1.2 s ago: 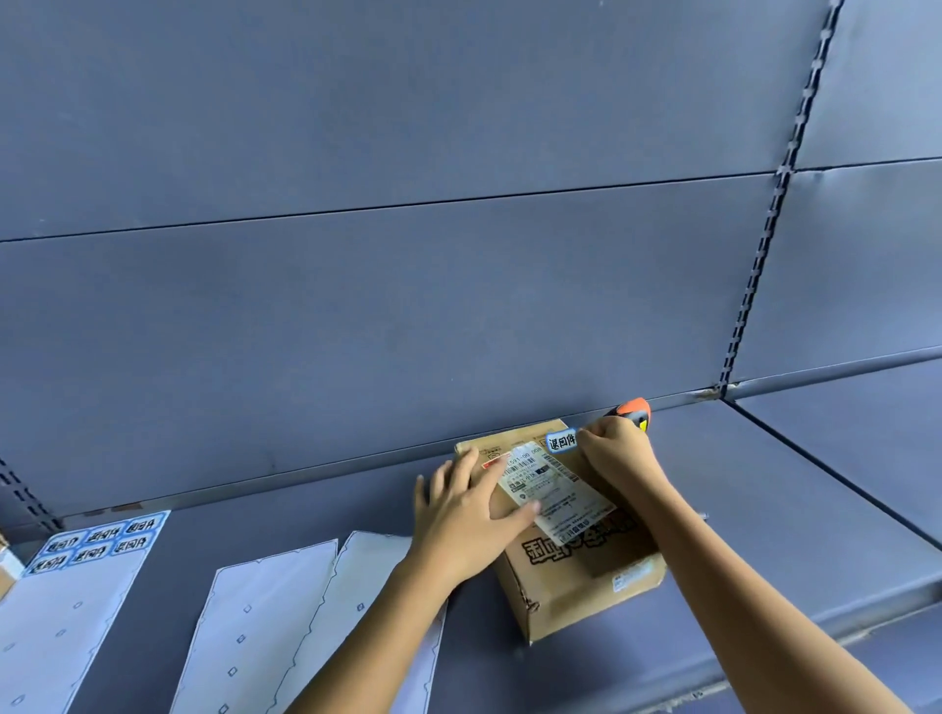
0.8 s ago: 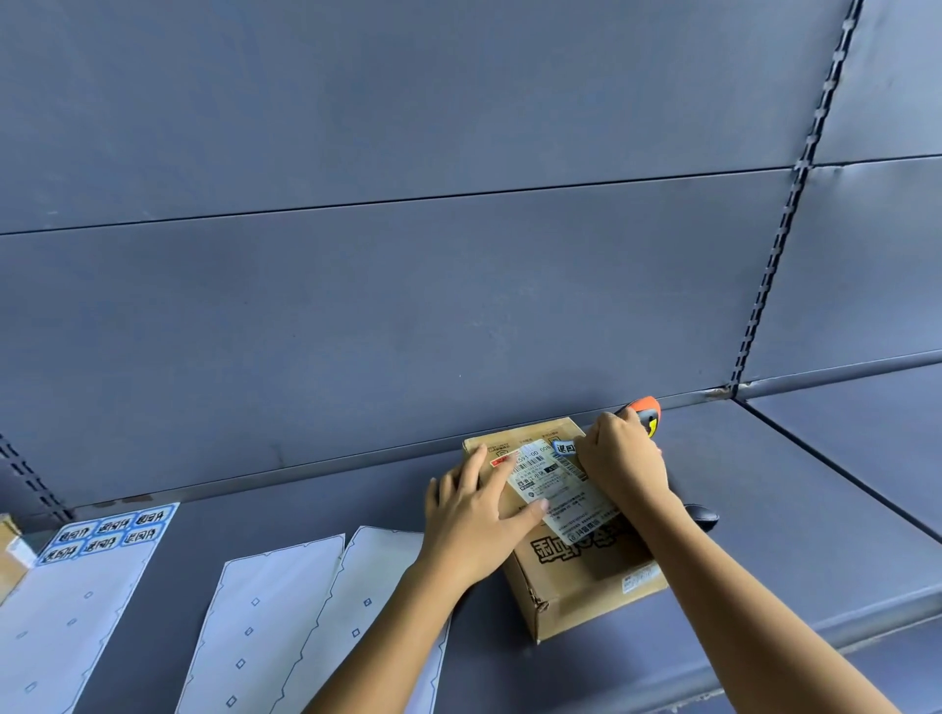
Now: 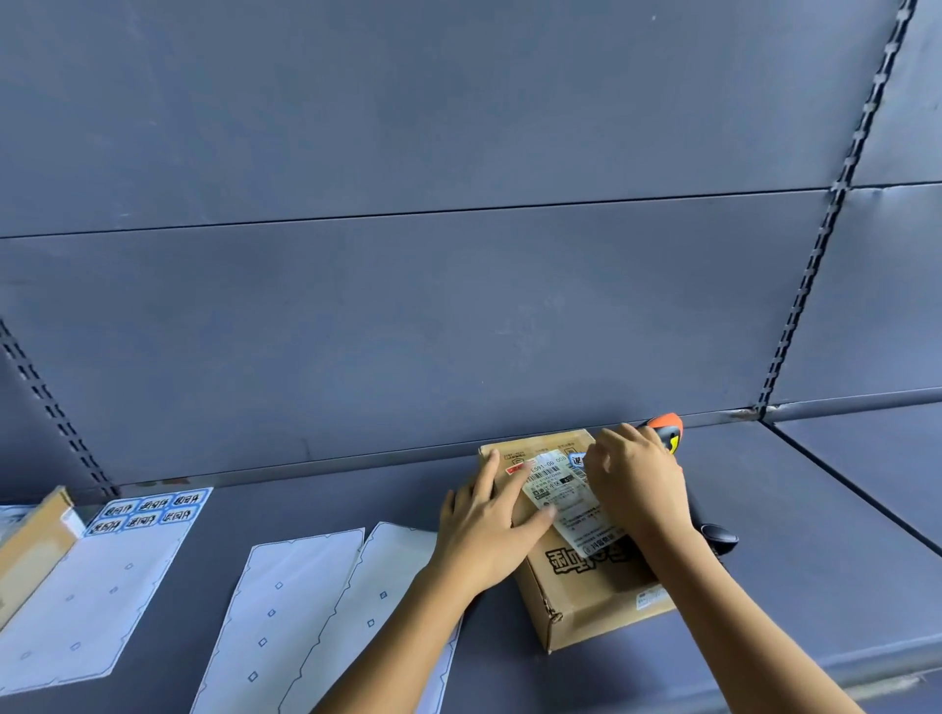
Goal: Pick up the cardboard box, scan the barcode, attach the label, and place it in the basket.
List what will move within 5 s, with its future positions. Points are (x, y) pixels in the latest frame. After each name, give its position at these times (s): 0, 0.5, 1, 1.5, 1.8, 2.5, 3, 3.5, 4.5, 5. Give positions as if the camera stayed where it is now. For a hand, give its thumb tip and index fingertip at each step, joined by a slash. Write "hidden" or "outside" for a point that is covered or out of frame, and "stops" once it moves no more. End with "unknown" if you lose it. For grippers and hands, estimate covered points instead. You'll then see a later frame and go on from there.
brown cardboard box with shipping label: (580, 537) (580, 537) (580, 537) (555, 542) (589, 534) outside hidden hidden hidden hidden
small blue-bordered sticker: (577, 461) (581, 457) (577, 458) (565, 468) (601, 449) (896, 588) hidden hidden hidden outside
empty white label backing sheet: (272, 630) (210, 690) (286, 651) (298, 645) (298, 645) (298, 645) hidden hidden hidden hidden
empty white label backing sheet: (371, 621) (339, 649) (320, 638) (310, 638) (310, 638) (310, 638) hidden hidden hidden hidden
left hand: (554, 504)/(528, 455) (369, 605)/(263, 565) (326, 580)/(327, 533) (535, 548)/(503, 497) (529, 531)/(513, 484) outside outside unknown
right hand: (605, 445)/(609, 465) (602, 454)/(605, 451) (599, 461)/(601, 456) (580, 482)/(572, 488) (609, 531)/(615, 449) outside unknown

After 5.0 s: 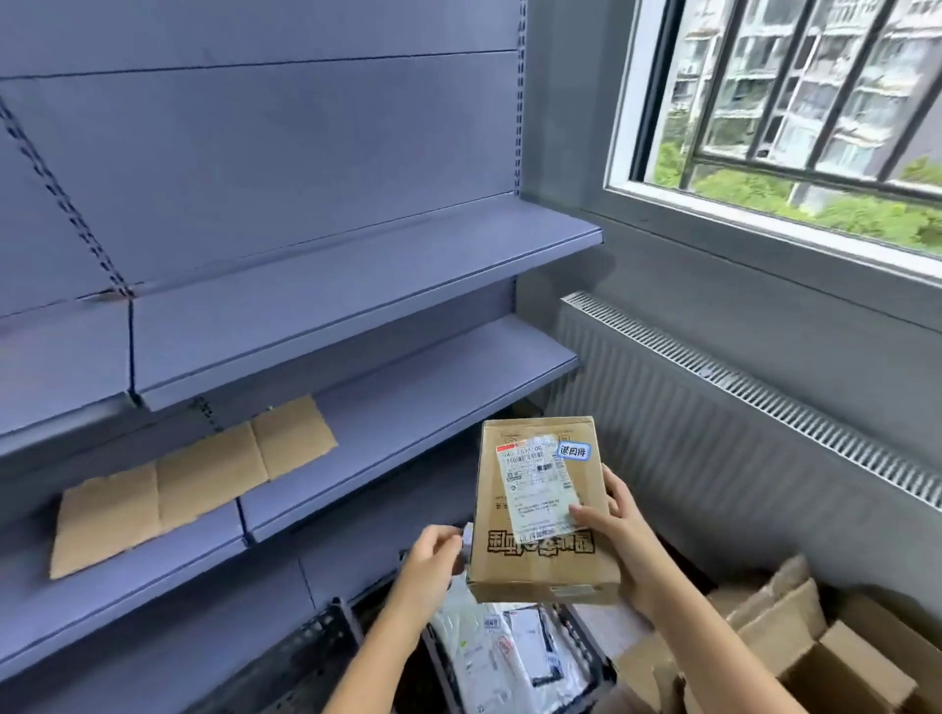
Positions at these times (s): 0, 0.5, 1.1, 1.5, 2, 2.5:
brown cardboard box with shipping label: (542, 506) (491, 491) (481, 553) (509, 608) (516, 626) (517, 623)
small blue-bordered sticker: (574, 450) (493, 433) (483, 507) (514, 573) (526, 596) (526, 595)
left hand: (454, 530)/(465, 530) (482, 517)/(429, 541) (489, 565)/(439, 598) (515, 635)/(483, 643) (519, 660)/(483, 661) (508, 655)/(473, 662)
right hand: (566, 518)/(580, 464) (521, 488)/(505, 437) (571, 573)/(564, 567) (568, 650)/(565, 646) (551, 673)/(540, 652) (542, 674)/(532, 653)

